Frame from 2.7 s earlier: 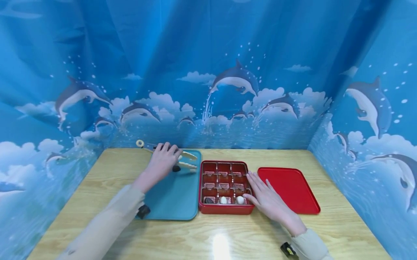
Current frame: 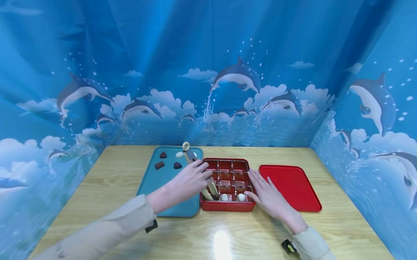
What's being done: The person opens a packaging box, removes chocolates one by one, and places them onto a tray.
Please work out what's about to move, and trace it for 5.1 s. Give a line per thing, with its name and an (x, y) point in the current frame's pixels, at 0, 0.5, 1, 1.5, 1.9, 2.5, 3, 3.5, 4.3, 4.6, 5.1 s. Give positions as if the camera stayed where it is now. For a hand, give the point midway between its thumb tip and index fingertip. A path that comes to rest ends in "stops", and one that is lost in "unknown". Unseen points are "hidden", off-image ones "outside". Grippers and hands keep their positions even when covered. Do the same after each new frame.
cream-tipped metal tongs: (199, 172) (185, 172) (177, 176) (154, 174) (121, 174) (110, 176) (115, 177) (130, 171) (185, 165) (197, 169) (214, 170)
dark oval chocolate: (214, 196) (214, 191) (213, 186) (193, 177) (166, 170) (152, 179) (154, 182) stops
left hand: (205, 182) (197, 179) (188, 178) (165, 175) (137, 172) (127, 176) (131, 176) (147, 169) (198, 169) (211, 175) (221, 178)

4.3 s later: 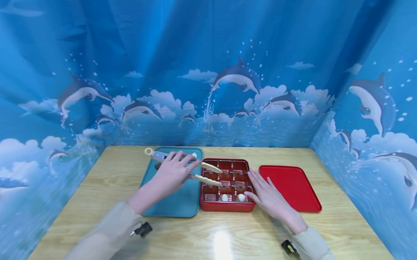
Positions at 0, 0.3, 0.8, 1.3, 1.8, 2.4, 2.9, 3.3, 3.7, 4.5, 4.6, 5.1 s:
cream-tipped metal tongs: (185, 165) (197, 169) (214, 170) (217, 171) (224, 174) (207, 169) (192, 172) (174, 168) (150, 167) (145, 170) (145, 170) (147, 166)
white oval chocolate: (225, 198) (225, 198) (225, 198) (225, 198) (228, 197) (227, 193) (223, 188) (209, 179) (188, 173) (175, 182) stops
left hand: (198, 169) (211, 176) (221, 178) (222, 180) (228, 184) (217, 178) (204, 177) (186, 171) (163, 168) (156, 175) (157, 175) (164, 169)

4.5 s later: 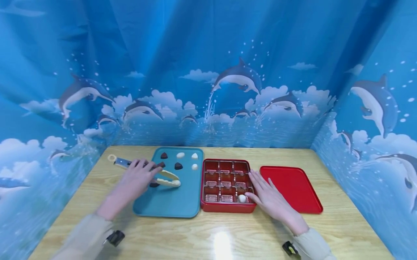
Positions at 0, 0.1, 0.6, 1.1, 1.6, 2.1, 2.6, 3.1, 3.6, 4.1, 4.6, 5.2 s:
cream-tipped metal tongs: (146, 170) (146, 170) (148, 166) (173, 162) (200, 165) (218, 169) (232, 171) (242, 172) (235, 172) (225, 170) (233, 171) (242, 174)
left hand: (157, 175) (158, 176) (165, 169) (187, 166) (213, 169) (230, 175) (240, 178) (250, 186) (243, 179) (235, 176) (241, 179) (250, 186)

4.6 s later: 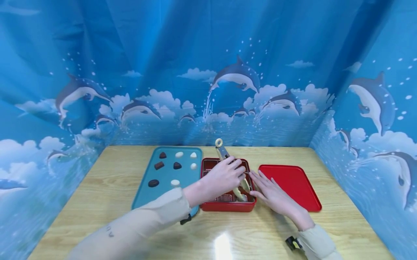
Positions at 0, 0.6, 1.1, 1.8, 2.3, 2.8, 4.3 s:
cream-tipped metal tongs: (232, 170) (241, 173) (223, 167) (180, 158) (165, 162) (167, 165) hidden
white rounded chocolate: (243, 198) (242, 195) (241, 192) (213, 174) (190, 181) stops
left hand: (240, 178) (248, 185) (232, 173) (194, 164) (176, 167) (178, 173) unknown

